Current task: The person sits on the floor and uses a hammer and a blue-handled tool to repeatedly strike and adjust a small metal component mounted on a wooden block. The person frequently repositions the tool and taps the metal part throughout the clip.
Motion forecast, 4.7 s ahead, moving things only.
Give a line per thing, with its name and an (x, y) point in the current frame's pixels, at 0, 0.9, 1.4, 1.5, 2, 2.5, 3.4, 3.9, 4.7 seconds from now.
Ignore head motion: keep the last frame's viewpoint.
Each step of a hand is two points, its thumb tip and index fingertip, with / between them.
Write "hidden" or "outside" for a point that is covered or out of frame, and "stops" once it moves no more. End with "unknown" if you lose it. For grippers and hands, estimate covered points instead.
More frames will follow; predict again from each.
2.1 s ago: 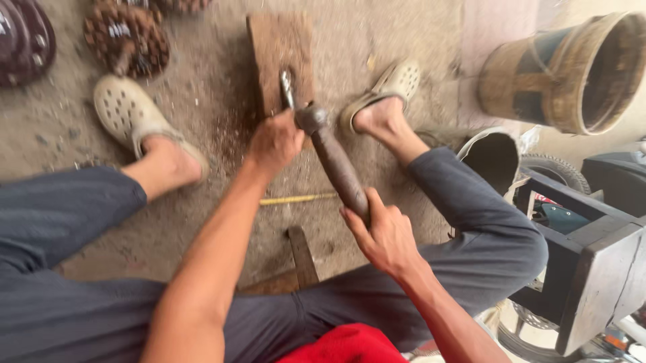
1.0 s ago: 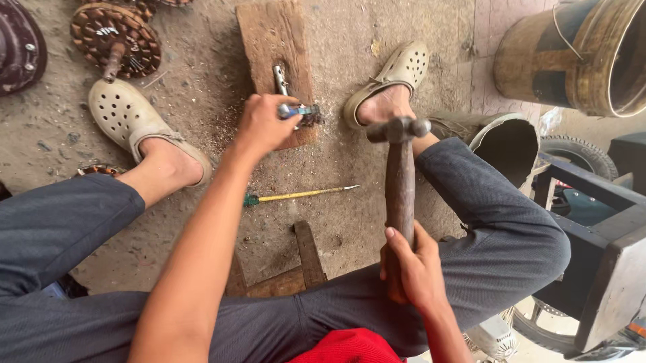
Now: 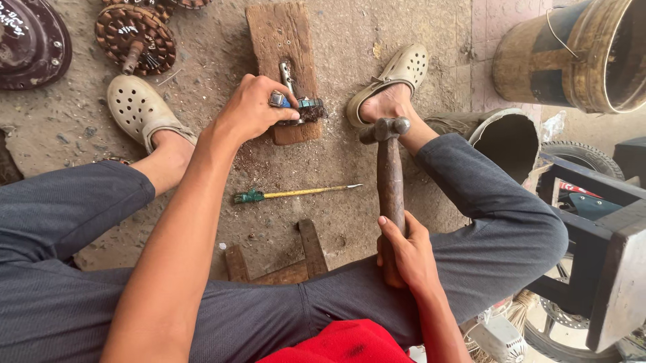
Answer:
ball-peen hammer with wooden handle: (390, 187) (370, 171) (340, 151) (349, 153) (331, 156) (374, 173) (292, 163) stops
blue-handled chisel: (284, 102) (298, 115) (301, 118) (301, 119) (295, 99) (289, 80) (362, 149) (360, 151) (322, 133)
small metal stator with shaft: (303, 109) (303, 109) (303, 109) (303, 109) (303, 109) (303, 109) (303, 109) (303, 109) (288, 104)
left hand: (298, 117)/(297, 105) (301, 110)/(298, 98) (306, 114)/(295, 88) (312, 110)/(299, 89) (308, 121)/(305, 114) (295, 89)/(287, 96) (372, 154)/(356, 142) (328, 140)/(322, 103) (273, 121)/(278, 115)
right hand: (382, 218)/(383, 224) (367, 222)/(380, 198) (358, 197)/(374, 177) (358, 193)/(373, 174) (348, 196)/(365, 179) (370, 196)/(374, 204) (349, 163)/(349, 161) (346, 153)/(351, 149) (318, 135)/(317, 123)

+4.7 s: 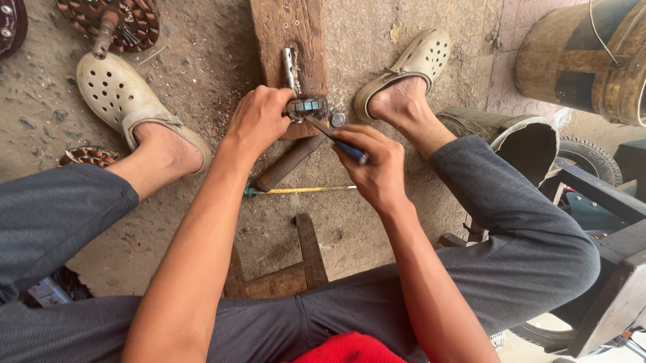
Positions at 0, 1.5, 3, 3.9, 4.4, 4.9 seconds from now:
blue-handled chisel: (341, 144) (343, 105) (342, 139) (314, 126) hidden hidden
small metal stator with shaft: (305, 107) (308, 104) (320, 101) (307, 107) (298, 105) (297, 97)
left hand: (282, 115)/(289, 108) (287, 109)/(299, 86) (299, 110)/(279, 76) (302, 118)/(289, 88) (290, 131)/(294, 97) (292, 129)/(296, 103)
right hand: (336, 146)/(336, 132) (334, 97)/(337, 99) (345, 147)/(345, 137) (326, 150)/(316, 131) (326, 128)/(319, 119) (309, 115)/(301, 103)

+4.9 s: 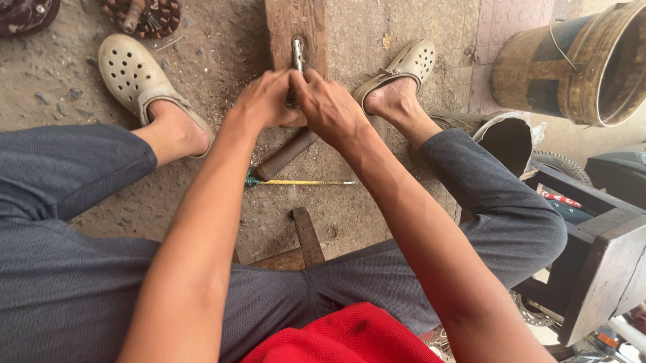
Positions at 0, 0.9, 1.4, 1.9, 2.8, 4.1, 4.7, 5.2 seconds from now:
ball-peen hammer with wooden handle: (291, 150) (291, 150) (306, 140) (389, 131) (371, 122) (359, 148) (372, 134) (414, 110)
small metal stator with shaft: (296, 81) (309, 82) (323, 80) stops
left hand: (290, 112)/(293, 89) (296, 102)/(310, 75) (318, 94)/(327, 70) (294, 95)/(316, 76) (292, 94)/(316, 78) (307, 124)/(322, 93) (310, 112)/(318, 78) (319, 94)/(327, 68)
right hand: (308, 93)/(301, 82) (322, 111)/(342, 72) (292, 146)/(290, 156) (367, 172)/(365, 169) (386, 177)/(402, 158) (374, 199)/(389, 177) (383, 186)/(400, 166) (394, 174)/(405, 165)

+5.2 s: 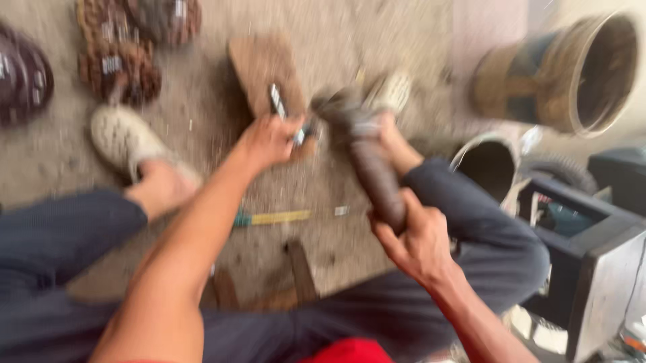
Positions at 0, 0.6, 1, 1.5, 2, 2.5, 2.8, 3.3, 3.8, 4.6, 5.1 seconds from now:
ball-peen hammer with wooden handle: (371, 169) (377, 195) (364, 199) (356, 193) (356, 193) (345, 194) (342, 195) (320, 186) (327, 189) (350, 185) (343, 199)
blue-handled chisel: hidden (288, 140) (274, 127) (279, 135) (285, 113) (276, 140) (290, 140) (291, 144) (292, 147) (293, 143) (284, 114)
left hand: (299, 148)/(304, 124) (293, 147)/(295, 133) (281, 140)/(285, 129) (286, 143)/(283, 135) (300, 118)/(297, 113) (289, 140)/(286, 137) (297, 139)/(291, 141) (290, 143)/(286, 147) (293, 147)/(287, 146) (291, 149)/(284, 145) (297, 115)/(289, 118)
right hand: (368, 224)/(379, 213) (372, 240)/(377, 246) (372, 233)/(376, 243) (367, 232)/(370, 239) (363, 233)/(367, 237) (353, 230)/(361, 233) (352, 230)/(362, 234) (344, 233)/(359, 222) (345, 231)/(357, 219) (349, 226)/(358, 224) (348, 215)/(352, 230)

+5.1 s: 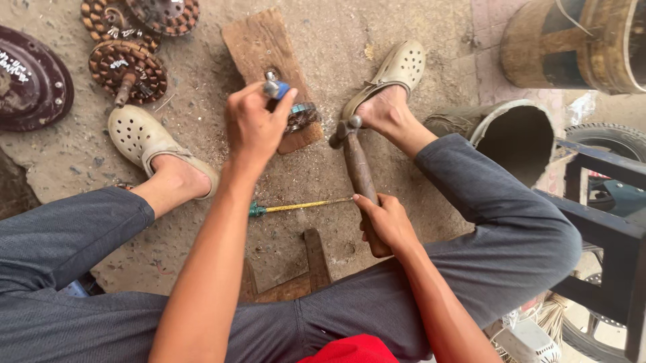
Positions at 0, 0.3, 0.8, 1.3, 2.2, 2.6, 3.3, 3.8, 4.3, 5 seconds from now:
ball-peen hammer with wooden handle: (359, 179) (358, 173) (344, 169) (345, 209) stops
blue-handled chisel: (277, 91) (281, 92) (363, 145) (405, 209) (406, 233) (417, 237) (344, 116) (320, 123) (292, 118) (296, 115)
small metal stator with shaft: (299, 116) (299, 116) (299, 116) (299, 116) (299, 116) (299, 116) (291, 113) (293, 112) (291, 116) (287, 110)
left hand: (289, 91)/(283, 95) (297, 95)/(286, 102) (365, 138)/(368, 124) (402, 209)/(408, 186) (407, 237)/(413, 196) (397, 208)/(395, 196) (274, 133)/(265, 100) (274, 128)/(277, 108) (275, 129)/(280, 109) (304, 134)/(295, 100)
right hand: (355, 194)/(361, 209) (358, 198)/(367, 210) (354, 201)/(367, 198) (416, 218)/(438, 189) outside/(390, 334) (416, 241)/(441, 223) (349, 116)/(356, 106) (320, 131)/(317, 115) (302, 131)/(295, 121) (286, 120)/(284, 91)

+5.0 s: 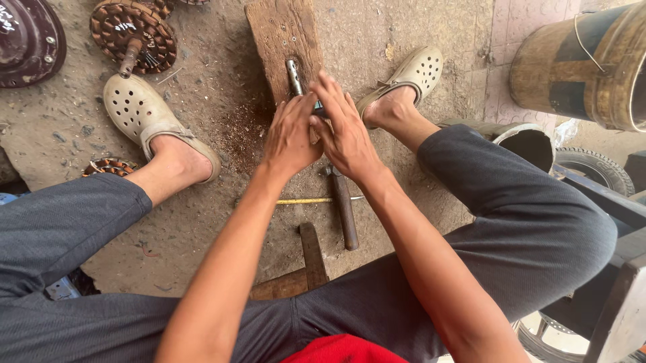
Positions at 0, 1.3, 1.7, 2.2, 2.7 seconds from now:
ball-peen hammer with wooden handle: (342, 202) (388, 161) (395, 178) (407, 190) (421, 183)
blue-handled chisel: (318, 110) (324, 118) (324, 110) (354, 102) (336, 105)
small metal stator with shaft: (306, 101) (327, 109) stops
left hand: (321, 130)/(317, 90) (334, 121)/(314, 97) (320, 121)/(308, 100) (318, 109)/(320, 74) (343, 119)/(343, 98)
right hand: (309, 116)/(312, 84) (382, 167)/(376, 172) (373, 234)/(380, 225) (395, 244)/(398, 246) (412, 230)/(406, 233)

